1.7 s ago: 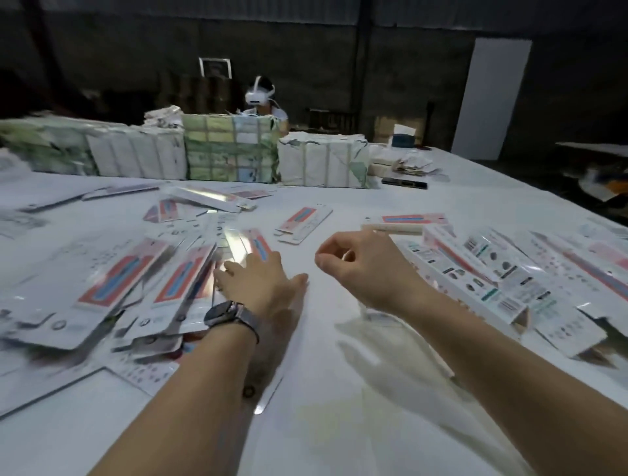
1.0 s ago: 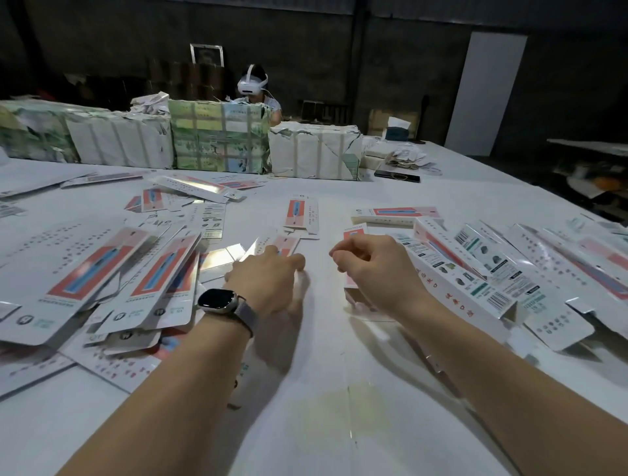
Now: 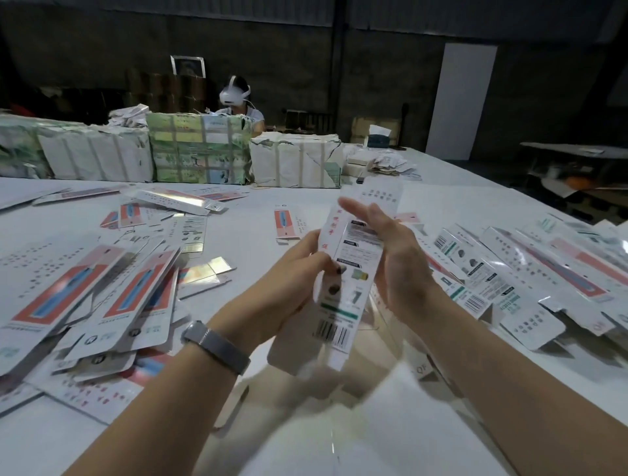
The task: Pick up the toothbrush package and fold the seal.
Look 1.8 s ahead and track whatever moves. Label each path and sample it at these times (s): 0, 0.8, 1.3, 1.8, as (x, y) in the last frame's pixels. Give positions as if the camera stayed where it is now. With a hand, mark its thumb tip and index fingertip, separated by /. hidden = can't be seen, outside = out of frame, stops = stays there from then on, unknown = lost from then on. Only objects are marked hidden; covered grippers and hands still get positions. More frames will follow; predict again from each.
white and red toothbrush package: (345, 275) (343, 285) (337, 322) (342, 335)
left hand: (331, 266)/(349, 233) (344, 280)/(359, 230) (297, 211)/(361, 237) (335, 215)/(380, 266)
right hand: (364, 205)/(341, 188) (351, 211)/(356, 185) (309, 240)/(316, 224) (335, 209)/(349, 242)

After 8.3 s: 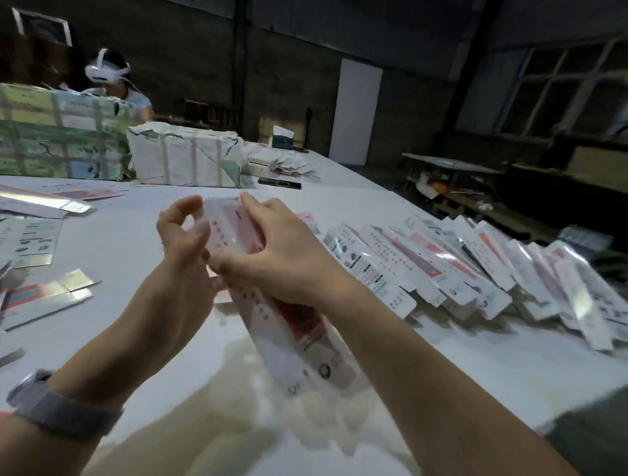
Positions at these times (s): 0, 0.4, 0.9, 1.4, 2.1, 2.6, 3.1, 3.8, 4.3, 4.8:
white and red toothbrush package: (275, 299) (448, 271) hidden hidden hidden hidden hidden hidden hidden hidden
white and red toothbrush package: hidden hidden outside outside (199, 266) (209, 293) (225, 316) (235, 306) (223, 295) (215, 328)
left hand: (229, 205)/(215, 194) (227, 231)/(241, 218) (176, 284)/(159, 261) (31, 301)/(47, 263) (187, 225)/(193, 209) (215, 226)/(254, 229) (273, 248)/(270, 226) (233, 240)/(266, 254) (194, 217)/(246, 231) (195, 220)/(214, 219)
right hand: (208, 256)/(236, 190) (420, 242)/(428, 234) (255, 252)/(251, 240) (183, 293)/(170, 294) (231, 218)/(240, 185) (242, 214)/(246, 187) (258, 215)/(257, 234) (275, 196)/(277, 209) (245, 223)/(244, 200) (226, 253)/(221, 226)

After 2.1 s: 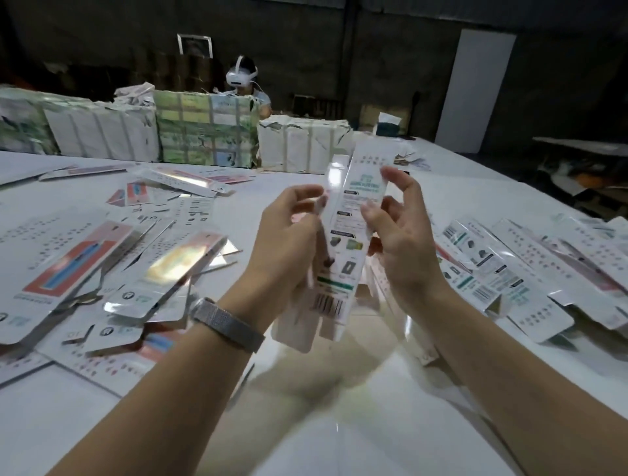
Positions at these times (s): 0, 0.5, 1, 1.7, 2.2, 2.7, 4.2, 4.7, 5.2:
white and red toothbrush package: (341, 243) (351, 269) (365, 293) (371, 286) (364, 273) (356, 303) (367, 332) (360, 333) (356, 322)
left hand: (321, 205)/(327, 191) (353, 207)/(385, 213) (419, 232)/(398, 212) (368, 222)/(391, 240) (334, 197)/(376, 214) (333, 200)/(349, 201) (364, 224)/(375, 202) (359, 216)/(375, 212) (345, 210)/(360, 214)
right hand: (366, 200)/(376, 168) (375, 197)/(380, 170) (388, 199)/(385, 218) (408, 180)/(408, 194) (380, 206)/(374, 184) (359, 234)/(353, 208) (384, 214)/(381, 220) (388, 203)/(377, 219) (396, 192)/(364, 210)

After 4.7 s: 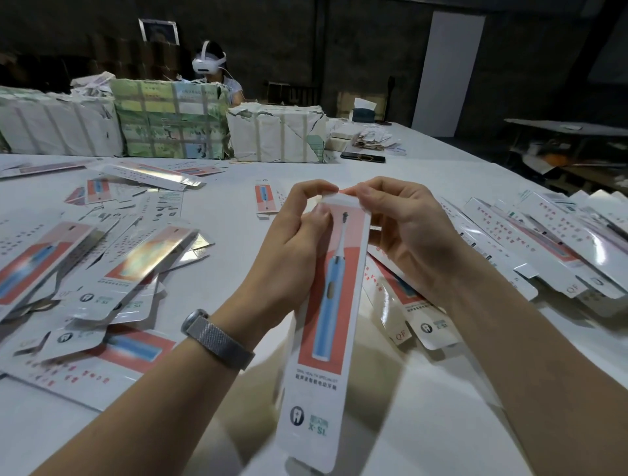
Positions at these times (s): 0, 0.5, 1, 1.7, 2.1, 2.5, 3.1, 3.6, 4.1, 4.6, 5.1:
white and red toothbrush package: (327, 319) (323, 309) (340, 262) (579, 254) hidden hidden hidden hidden hidden hidden hidden
white and red toothbrush package: (130, 268) (130, 268) (130, 268) (130, 268) (130, 268) (124, 263) (302, 206) (309, 237) (309, 262) (307, 257) (317, 267)
left hand: (325, 200)/(342, 196) (311, 196)/(326, 198) (297, 177)/(295, 170) (312, 198)/(335, 190) (284, 239)/(285, 219) (186, 262)/(186, 240) (289, 211)/(280, 157) (328, 192)/(349, 187) (294, 188)/(343, 222) (282, 183)/(343, 209) (297, 180)/(291, 162)
right hand: (355, 186)/(345, 203) (361, 174)/(331, 194) (305, 229)/(311, 171) (547, 221)/(548, 228) (371, 204)/(366, 202) (245, 246)/(238, 244) (341, 162)/(352, 132) (332, 176)/(330, 146) (330, 171)/(332, 184) (328, 175)/(313, 159) (318, 182)/(309, 170)

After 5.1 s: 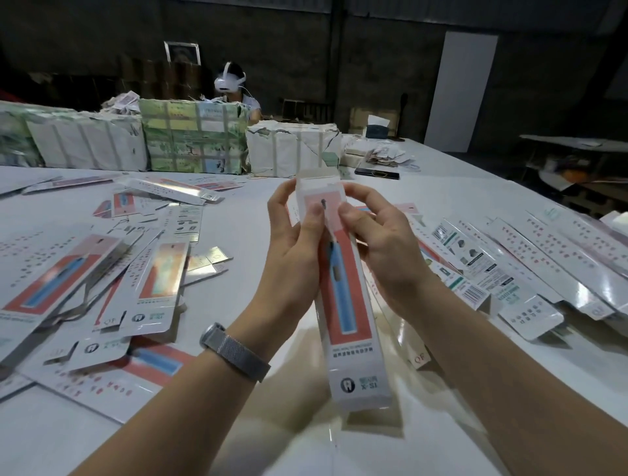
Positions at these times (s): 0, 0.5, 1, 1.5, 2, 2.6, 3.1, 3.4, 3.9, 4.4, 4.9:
white and red toothbrush package: (341, 290) (351, 312) (351, 319) (341, 323) (339, 328) (328, 319) (352, 261) (460, 218) (519, 274) hidden hidden
white and red toothbrush package: (155, 283) (155, 283) (155, 283) (155, 283) (155, 283) (155, 283) (155, 283) (152, 281) (146, 277) (140, 273) (238, 211)
left hand: (318, 201)/(312, 183) (327, 212)/(319, 185) (337, 222)/(340, 195) (340, 222)/(346, 197) (345, 227)/(349, 205) (327, 211)/(335, 207) (296, 192)/(306, 175) (316, 194)/(323, 163) (322, 225)/(346, 220) (213, 265)/(198, 239) (237, 215)/(229, 147)
right hand: (338, 203)/(329, 191) (352, 222)/(358, 191) (343, 202)/(339, 221) (350, 201)/(340, 206) (350, 206)/(356, 225) (357, 186)/(334, 204) (311, 243)/(321, 185) (419, 197)/(435, 161) (480, 224)/(485, 214) (252, 246)/(246, 237) (305, 193)/(305, 176)

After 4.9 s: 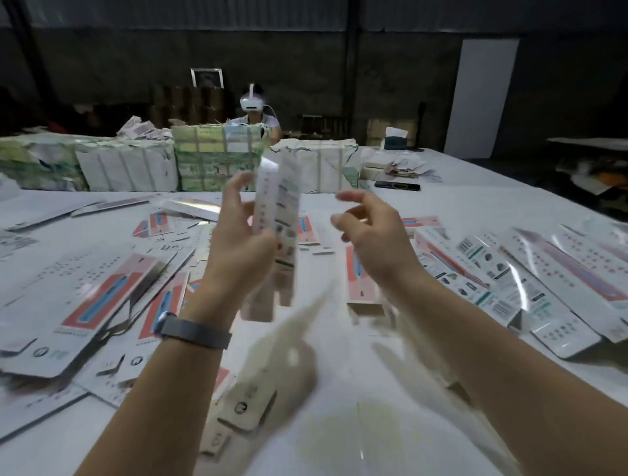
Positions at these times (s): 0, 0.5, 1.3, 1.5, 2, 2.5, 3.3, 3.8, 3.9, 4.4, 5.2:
white and red toothbrush package: (273, 236) (384, 285) (382, 310) (384, 313) (400, 333) (392, 349) (393, 353) (383, 346) (391, 328) (444, 250) hidden
left hand: (267, 235)/(259, 172) (387, 242)/(381, 209) (395, 243)/(348, 196) (378, 245)/(347, 203) (391, 270)/(375, 228) (396, 277)/(392, 220) (408, 279)/(406, 218) (384, 267)/(388, 230) (378, 255)/(371, 216) (365, 230)/(364, 194) (339, 284)/(340, 263)
right hand: (330, 213)/(330, 197) (388, 234)/(408, 183) (398, 252)/(384, 208) (401, 257)/(382, 210) (394, 240)/(390, 232) (404, 235)/(400, 237) (412, 237)/(406, 241) (436, 211)/(382, 227) (450, 202)/(390, 208) (413, 238)/(425, 184) (434, 250)/(434, 237)

